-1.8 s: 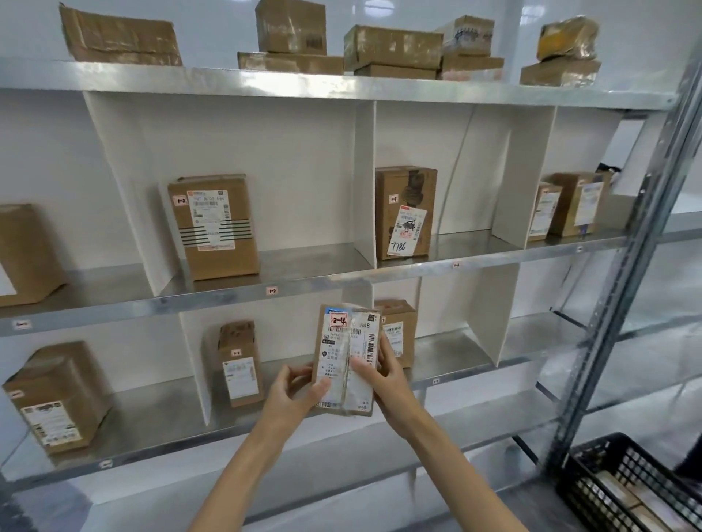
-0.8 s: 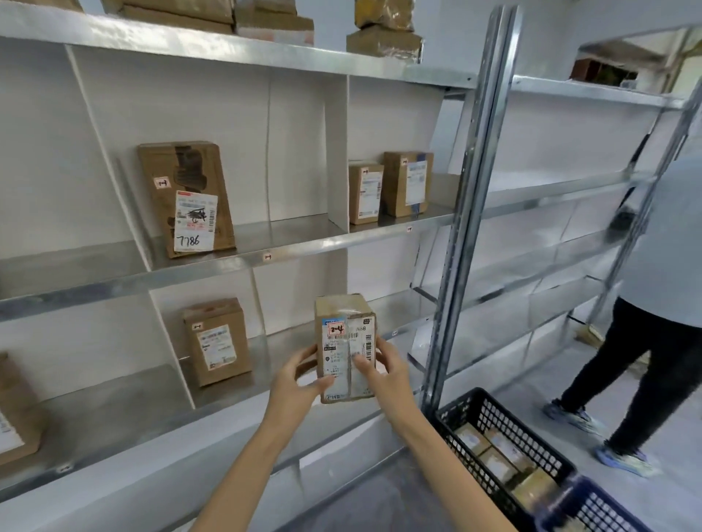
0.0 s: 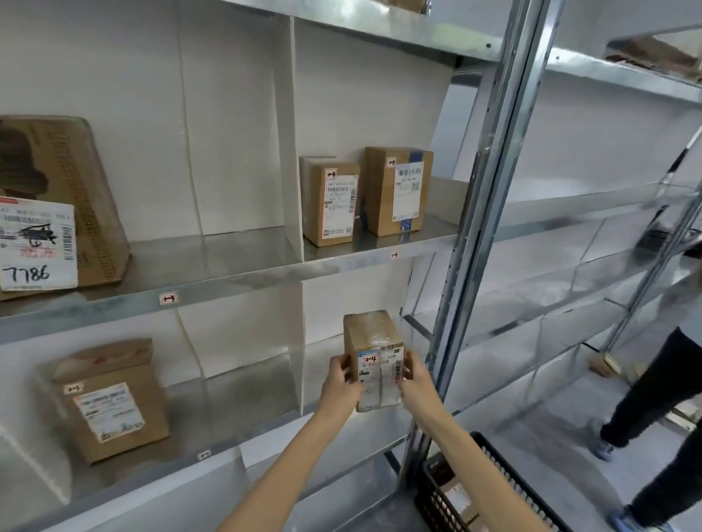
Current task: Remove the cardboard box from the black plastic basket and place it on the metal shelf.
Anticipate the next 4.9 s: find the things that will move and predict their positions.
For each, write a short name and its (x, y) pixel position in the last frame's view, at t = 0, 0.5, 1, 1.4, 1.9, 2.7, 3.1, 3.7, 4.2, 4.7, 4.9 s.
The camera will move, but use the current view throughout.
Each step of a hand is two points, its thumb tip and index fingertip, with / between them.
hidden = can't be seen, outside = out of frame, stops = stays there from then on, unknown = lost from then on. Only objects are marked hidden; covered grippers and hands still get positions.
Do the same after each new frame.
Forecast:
small taped cardboard box marked 2-4: (374, 360) (356, 335) (337, 338) stops
left hand: (365, 380)/(356, 356) (344, 351)/(335, 338) (333, 355)/(324, 349) (328, 357)/(321, 352) (330, 341)/(318, 340) (276, 379)/(278, 352) outside unknown
right hand: (387, 371)/(390, 349) (379, 327)/(370, 334) (350, 326)/(351, 335) (345, 323)/(345, 333) (355, 316)/(352, 321) (313, 340)/(302, 340) (183, 445)/(164, 457) unknown

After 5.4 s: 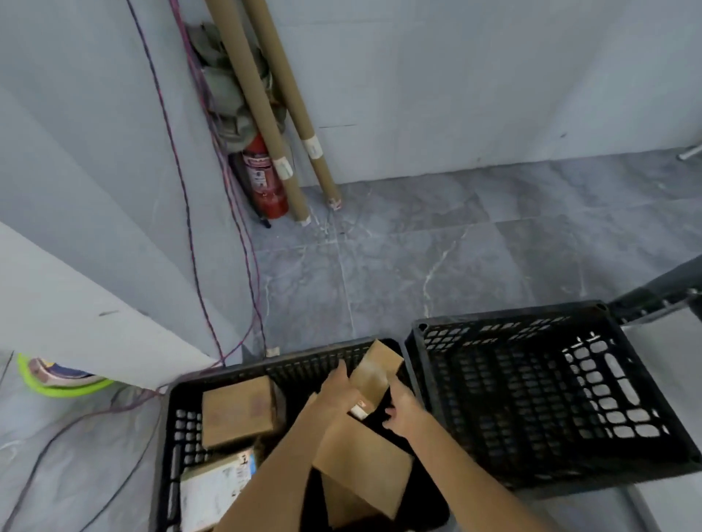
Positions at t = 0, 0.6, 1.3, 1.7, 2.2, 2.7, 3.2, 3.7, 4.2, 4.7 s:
oblong cardboard box marked 2-2: (373, 376) (395, 306) hidden hidden hidden hidden hidden hidden hidden hidden
left hand: (364, 383)/(345, 358) (380, 280)/(385, 249) unknown
right hand: (385, 372)/(385, 384) (459, 239)/(437, 266) unknown

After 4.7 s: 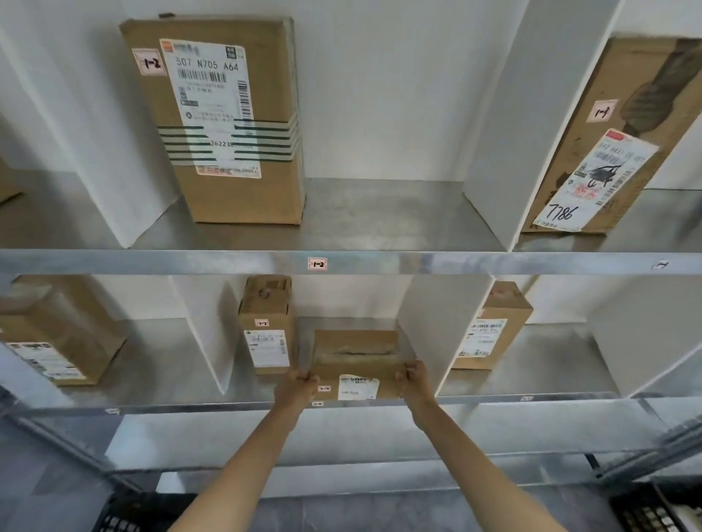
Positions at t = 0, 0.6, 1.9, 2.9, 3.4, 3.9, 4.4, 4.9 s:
oblong cardboard box marked 2-2: (355, 366) (355, 365) (358, 349) (352, 350) stops
left hand: (317, 381)/(318, 382) (319, 370)/(322, 373) (324, 344)/(316, 323) outside unknown
right hand: (401, 379)/(401, 370) (394, 368)/(396, 360) (388, 343)/(400, 329) (303, 511)/(286, 485) outside unknown

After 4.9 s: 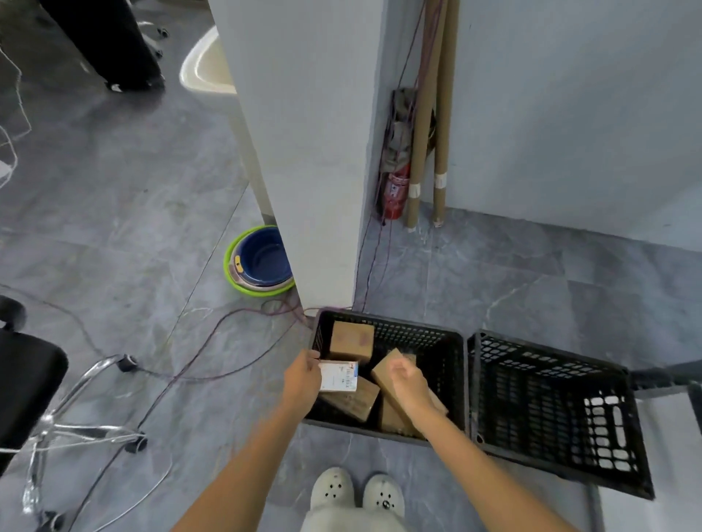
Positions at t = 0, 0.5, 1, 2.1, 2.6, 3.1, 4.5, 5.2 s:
small cardboard box with blue and white label: (337, 375) (337, 375) (363, 356) hidden hidden hidden hidden hidden
left hand: (313, 362)/(315, 360) (322, 384)/(326, 381) (336, 379)/(345, 372) unknown
right hand: (392, 365)/(387, 362) (359, 382)/(362, 373) (388, 364)/(386, 355) unknown

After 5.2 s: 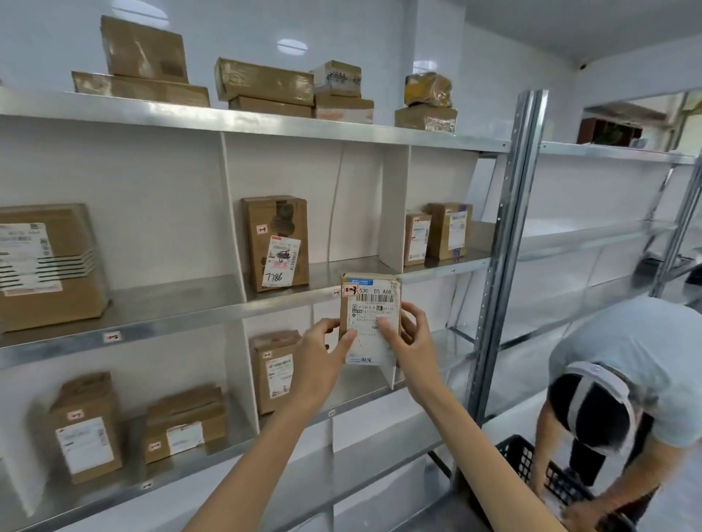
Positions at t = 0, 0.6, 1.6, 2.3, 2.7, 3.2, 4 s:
small cardboard box with blue and white label: (370, 319) (381, 275) (360, 249) (357, 246) (363, 243) (363, 243) hidden
left hand: (354, 327)/(346, 318) (371, 283)/(364, 276) (352, 259)/(348, 254) (349, 259)/(341, 254) (345, 248)/(332, 240) (334, 225)/(333, 220) unknown
right hand: (379, 321)/(394, 304) (387, 274)/(395, 262) (364, 253)/(369, 246) (361, 252)/(364, 244) (368, 237)/(375, 223) (349, 228)/(345, 216) outside

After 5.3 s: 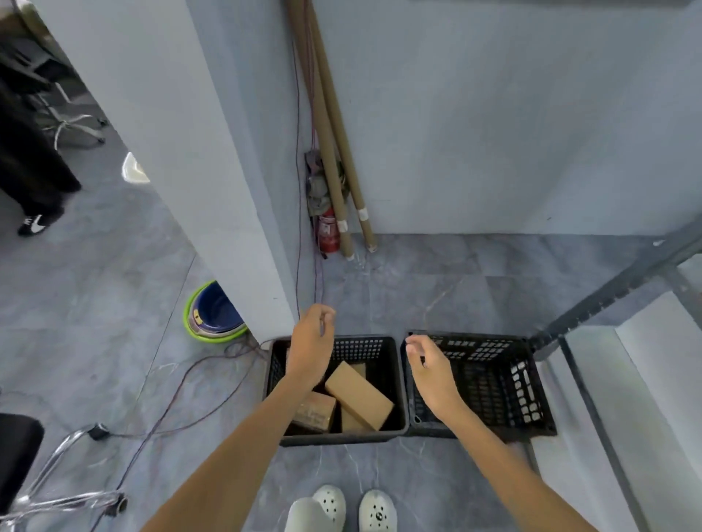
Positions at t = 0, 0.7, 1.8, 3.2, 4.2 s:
long cardboard box marked 7022: (359, 395) (361, 393) (458, 171) outside outside
left hand: (328, 312)/(335, 316) (338, 380)/(334, 364) (381, 133)/(384, 146) outside outside
right hand: (409, 346)/(406, 341) (385, 411)/(386, 412) (551, 172)/(554, 192) outside unknown

